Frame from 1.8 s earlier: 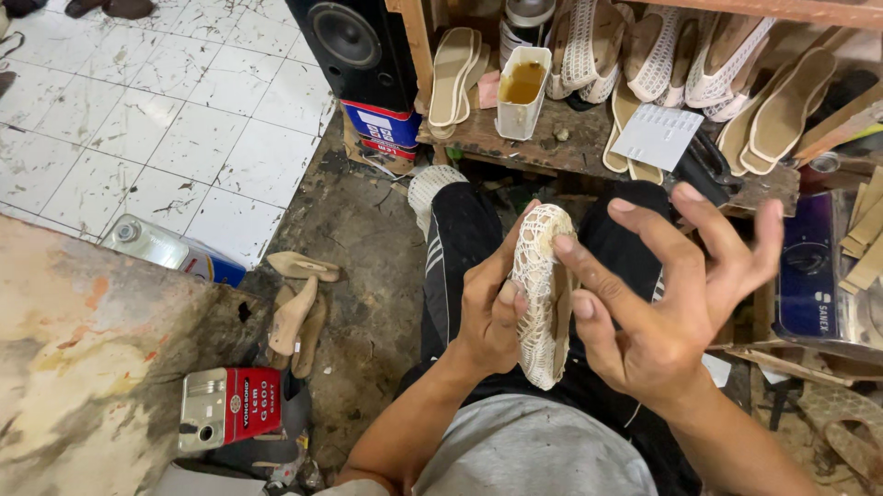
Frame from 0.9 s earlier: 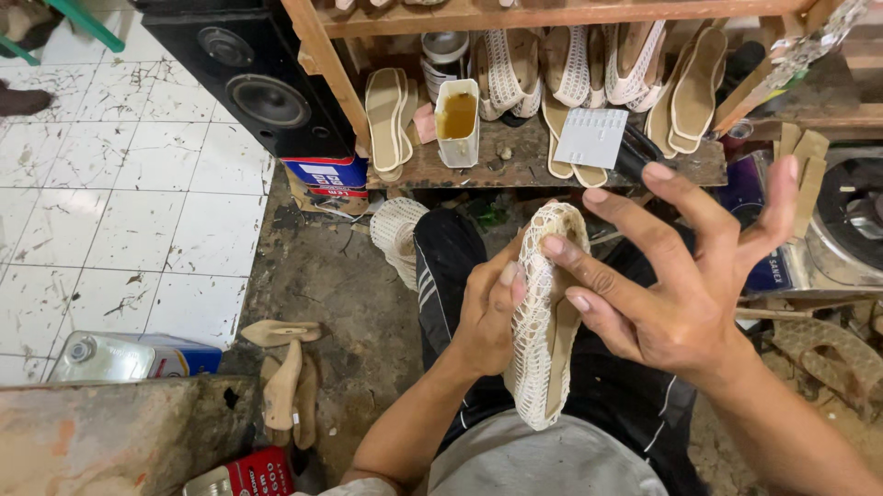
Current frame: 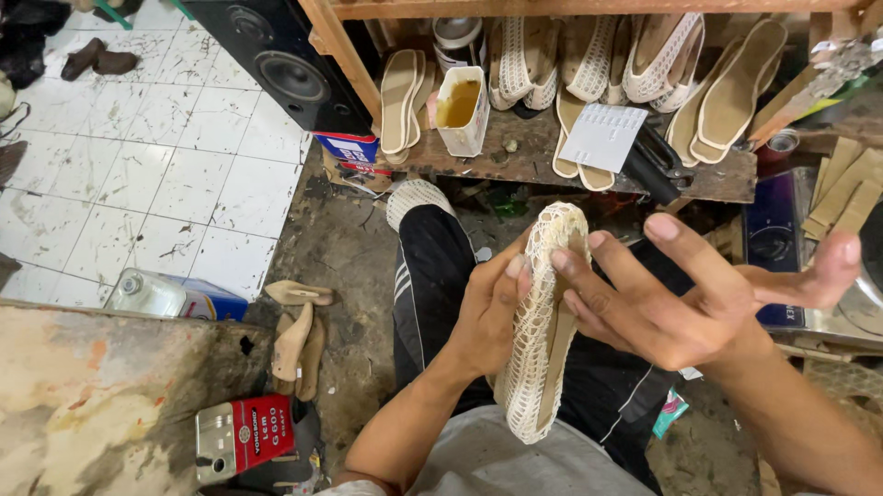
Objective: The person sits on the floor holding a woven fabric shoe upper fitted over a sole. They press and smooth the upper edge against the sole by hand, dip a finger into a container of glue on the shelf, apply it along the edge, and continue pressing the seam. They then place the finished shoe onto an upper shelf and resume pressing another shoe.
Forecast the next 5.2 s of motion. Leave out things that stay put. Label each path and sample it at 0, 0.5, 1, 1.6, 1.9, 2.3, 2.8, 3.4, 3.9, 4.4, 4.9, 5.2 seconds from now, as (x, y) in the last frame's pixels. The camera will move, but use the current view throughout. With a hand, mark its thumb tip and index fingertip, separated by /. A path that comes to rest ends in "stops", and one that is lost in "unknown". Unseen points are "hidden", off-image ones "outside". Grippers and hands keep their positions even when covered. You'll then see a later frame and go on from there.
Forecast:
cream woven shoe with tan sole: (544, 322) (544, 309) (527, 294) (516, 289) (508, 290) (448, 250) (394, 286) (397, 266) (440, 262) (445, 279) (445, 286) (443, 286)
left hand: (519, 265)/(550, 223) (520, 258)/(557, 221) (506, 250)/(540, 211) (482, 258)/(529, 210) (462, 254)/(514, 218) (358, 213)/(413, 173) (333, 260)/(383, 230) (347, 247)/(371, 211) (410, 255)/(420, 200) (414, 268)/(424, 208) stops
right hand: (575, 283)/(564, 248) (575, 279)/(563, 246) (559, 259)/(550, 226) (555, 252)/(545, 226) (530, 248)/(525, 217) (555, 270)/(566, 179) (493, 127)/(472, 92) (489, 115)/(467, 113) (455, 225)/(426, 186) (460, 253)/(451, 199) (469, 276)/(463, 222) (462, 280)/(452, 231)

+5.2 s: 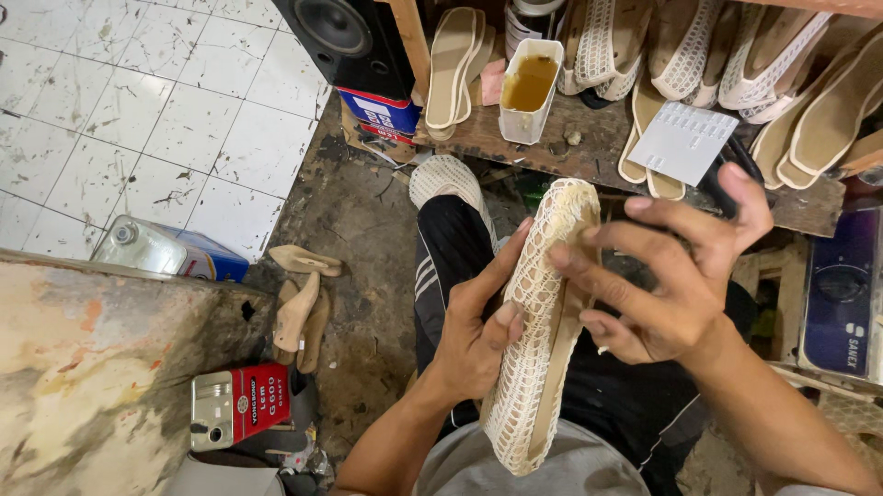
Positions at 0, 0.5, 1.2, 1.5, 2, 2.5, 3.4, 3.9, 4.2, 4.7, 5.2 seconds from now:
cream woven shoe with tan sole: (544, 325) (545, 327) (522, 319) (491, 306) (458, 271) (504, 285) (529, 324) stops
left hand: (511, 306)/(524, 224) (515, 305)/(529, 224) (472, 271)/(506, 221) (427, 257)/(485, 241) (416, 251)/(438, 213) (475, 278)/(480, 214) (496, 322)/(513, 239) (495, 322)/(517, 241) (493, 319)/(516, 239) (492, 313)/(518, 240) (490, 309)/(516, 238)
right hand: (579, 326)/(561, 258) (592, 312)/(566, 266) (566, 260)/(541, 234) (550, 128)/(558, 78) (521, 108)/(539, 114) (563, 235)/(505, 194) (598, 317)/(559, 238) (594, 336)/(556, 254) (587, 342)/(555, 266) (572, 344)/(550, 280) (570, 354)/(544, 297)

